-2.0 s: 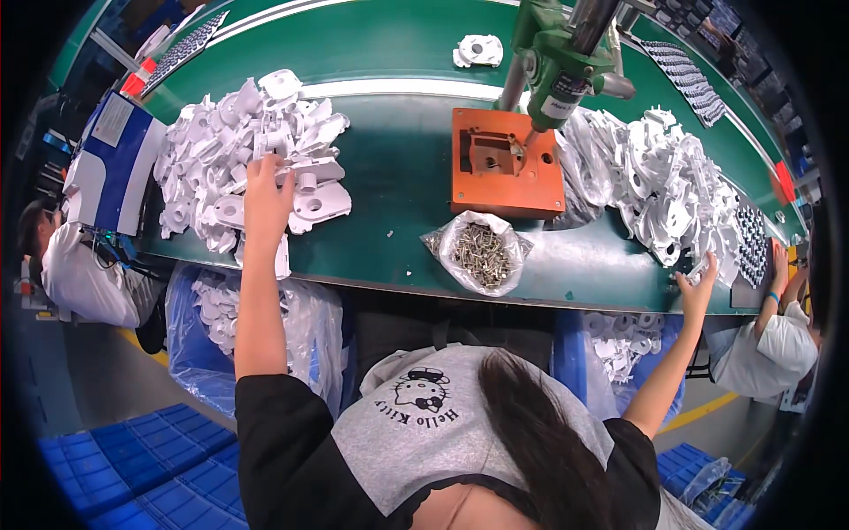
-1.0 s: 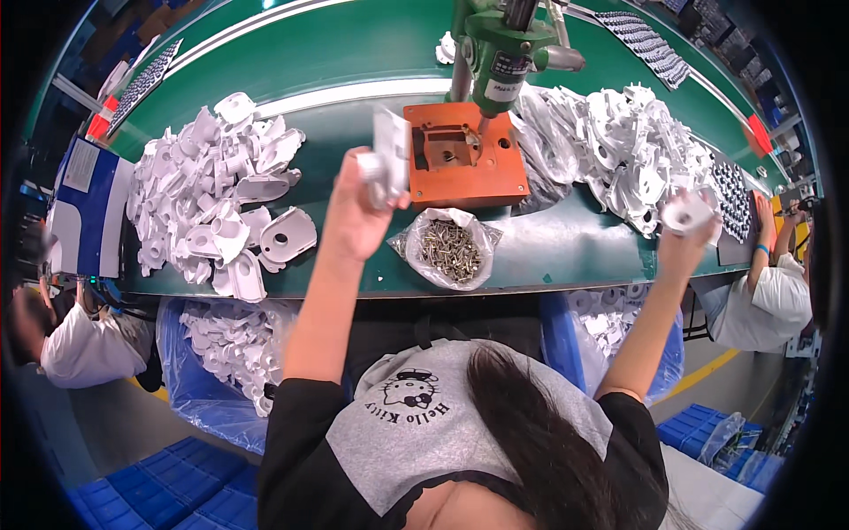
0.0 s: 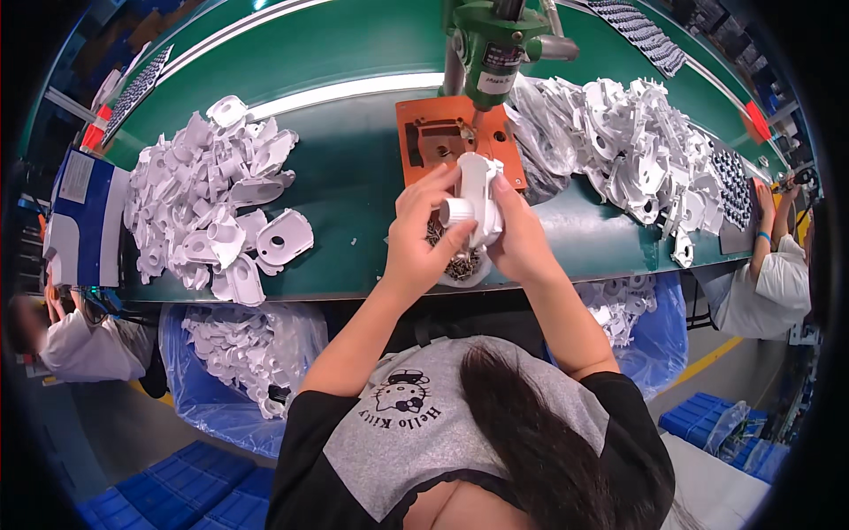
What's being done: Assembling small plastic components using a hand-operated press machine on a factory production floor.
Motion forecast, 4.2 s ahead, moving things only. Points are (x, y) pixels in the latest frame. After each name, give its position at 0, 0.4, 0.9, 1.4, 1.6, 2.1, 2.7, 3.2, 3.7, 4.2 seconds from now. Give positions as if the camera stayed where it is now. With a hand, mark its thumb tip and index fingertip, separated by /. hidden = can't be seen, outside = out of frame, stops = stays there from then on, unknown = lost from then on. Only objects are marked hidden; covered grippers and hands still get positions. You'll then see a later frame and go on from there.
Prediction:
white plastic cover with spout: (467, 201) (483, 199) (457, 151) (465, 138) (468, 134) (459, 137) (447, 137) stops
white plastic plate with posts: (492, 196) (507, 212) (468, 167) hidden hidden hidden hidden hidden hidden hidden
small black disc: hidden hidden hidden hidden hidden (502, 114) (473, 138) stops
left hand: (470, 222)/(452, 199) (483, 244)/(461, 197) (429, 179)/(437, 157) (456, 162)/(452, 143) (462, 158)/(457, 146) (455, 160)/(453, 153) (458, 172)/(454, 157) (444, 164)/(453, 154) stops
right hand: (499, 173)/(463, 167) (509, 168)/(468, 164) (538, 133)/(537, 122) (535, 141)/(535, 135) (540, 132)/(544, 131) (506, 122)/(498, 111) (477, 150)/(474, 133) (455, 244)/(451, 234) (453, 239)/(452, 232) (479, 195)/(489, 184)

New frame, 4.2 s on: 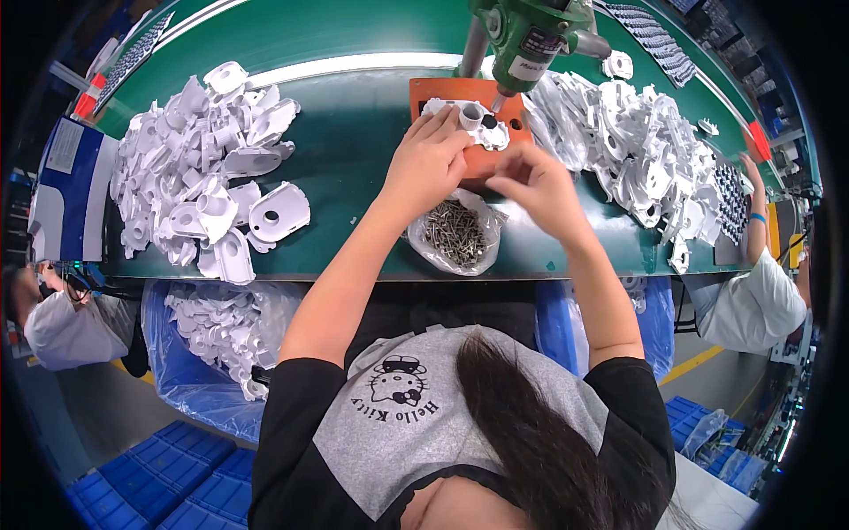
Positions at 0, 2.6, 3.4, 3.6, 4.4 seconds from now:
white plastic cover with spout: (470, 122) (491, 119) (415, 7) outside outside
white plastic plate with posts: hidden hidden (415, 12) outside outside
white plastic cover with spout: (279, 213) (279, 213) (279, 213) (279, 213) (259, 190)
white plastic plate with posts: (679, 256) hidden (684, 246) (676, 255) (616, 251)
metal press lever with red knob: (590, 16) (679, 111) (599, 5) stops
left hand: (457, 147)/(466, 136) (462, 140)/(460, 105) (380, 65)/(371, 53) (327, 172)/(317, 150) (301, 198)/(283, 170)
right hand: (491, 182)/(503, 171) (705, 162)/(687, 149) (677, 245)/(694, 232) (668, 268)/(678, 244) (613, 264)/(612, 225)

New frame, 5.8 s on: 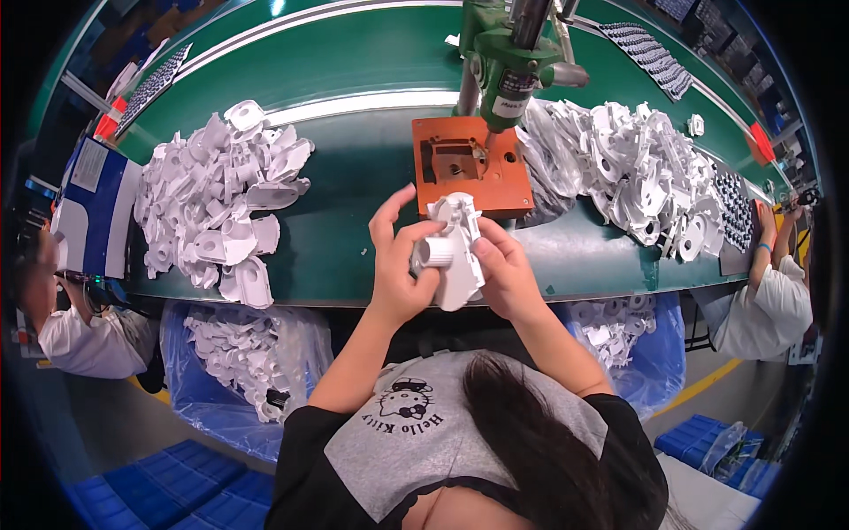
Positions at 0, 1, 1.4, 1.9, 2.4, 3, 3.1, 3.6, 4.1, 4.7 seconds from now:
white plastic cover with spout: (450, 254) (438, 246) (466, 243) (496, 184) (482, 158) (476, 156) (471, 155) (460, 151) stops
white plastic plate with posts: (470, 236) (451, 244) (470, 234) (481, 198) hidden hidden hidden hidden hidden hidden
small black disc: hidden hidden hidden hidden hidden (516, 127) (515, 129) (480, 156) stops
left hand: (426, 245)/(429, 218) (428, 243)/(450, 255) (465, 268)/(442, 243) (447, 208)/(456, 196) (466, 183)/(464, 168) (474, 195)/(470, 169) (473, 195)/(468, 169) (474, 195)/(469, 168) (468, 186)/(467, 167) (467, 186)/(466, 168)
right hand: (478, 239)/(454, 216) (458, 260)/(453, 228) (481, 229)/(458, 232) (546, 169)/(540, 163) (527, 133)/(523, 132) (516, 123)/(507, 118) (505, 132)/(503, 124) (488, 174)/(485, 157) (454, 254)/(452, 245) (477, 222)/(478, 219)

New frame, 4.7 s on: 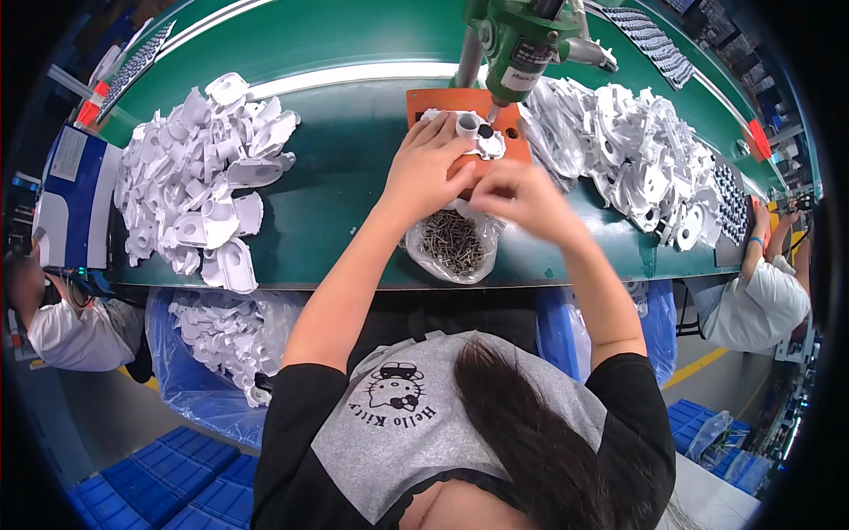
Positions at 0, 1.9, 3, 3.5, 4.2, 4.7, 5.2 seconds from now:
white plastic cover with spout: (470, 131) (423, 123) (527, 141) (421, 89) (448, 27) stops
white plastic plate with posts: hidden hidden hidden (424, 104) (448, 25) stops
white plastic cover with spout: hidden hidden hidden hidden (269, 124) (331, 123) (423, 178)
white plastic plate with posts: hidden hidden hidden hidden (668, 170) (682, 178) (459, 202)
metal press lever with red knob: (582, 20) hidden (645, 41) (584, 14) stops
left hand: (469, 163)/(469, 143) (479, 175)/(482, 158) (472, 137)/(473, 99) (400, 103)/(377, 69) (279, 145)/(270, 122) (306, 138)/(309, 136) (426, 221)/(403, 178)

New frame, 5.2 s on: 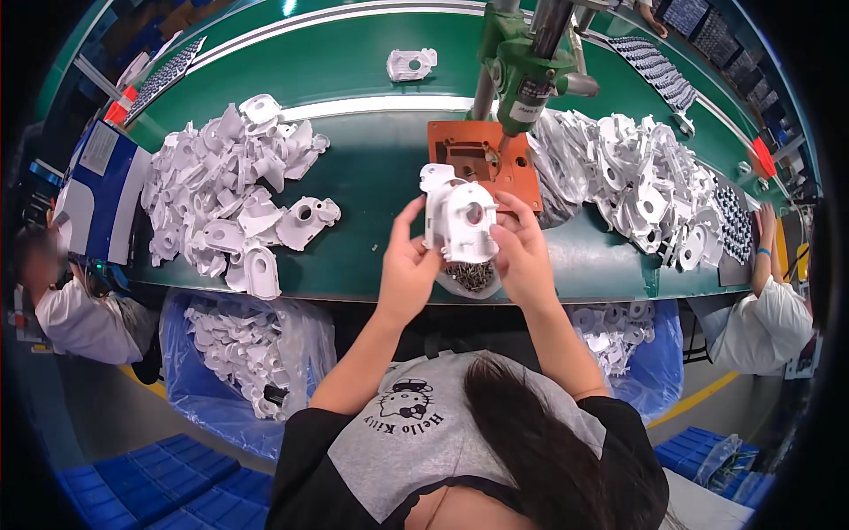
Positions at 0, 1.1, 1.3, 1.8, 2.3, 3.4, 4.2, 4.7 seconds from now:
white plastic cover with spout: (438, 201) (459, 213) (465, 217) (476, 210) (471, 211) (484, 159) stops
white plastic plate with posts: (470, 223) (481, 239) (506, 223) (498, 222) (489, 216) hidden hidden hidden
left hand: (440, 239)/(420, 201) (478, 251)/(458, 223) (477, 251)/(455, 227) (475, 252)/(469, 224) (482, 251)/(466, 225) (486, 190)/(482, 171) (486, 195)/(482, 173) (481, 188)/(482, 171)
right hand: (500, 226)/(496, 200) (467, 264)/(489, 208) (482, 243)/(507, 195) (479, 239)/(508, 196) (506, 252)/(509, 189) (538, 145)/(531, 141) (506, 158)/(504, 151) (510, 168)/(506, 159)

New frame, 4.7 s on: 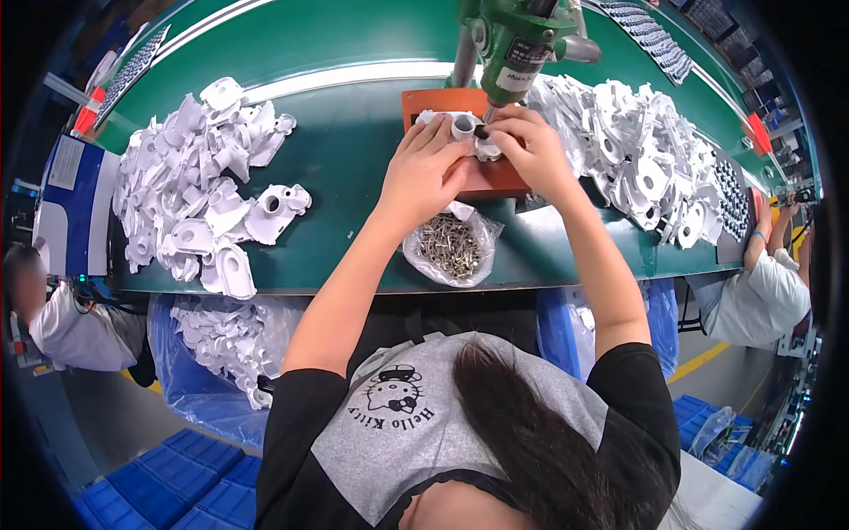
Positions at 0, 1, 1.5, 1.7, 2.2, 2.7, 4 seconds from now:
right hand: (496, 141)/(490, 131) (455, 248)/(456, 235) (454, 245)/(457, 235) (453, 248)/(454, 241) (457, 249)/(456, 239) (489, 189)/(488, 182) (495, 150)/(488, 131)

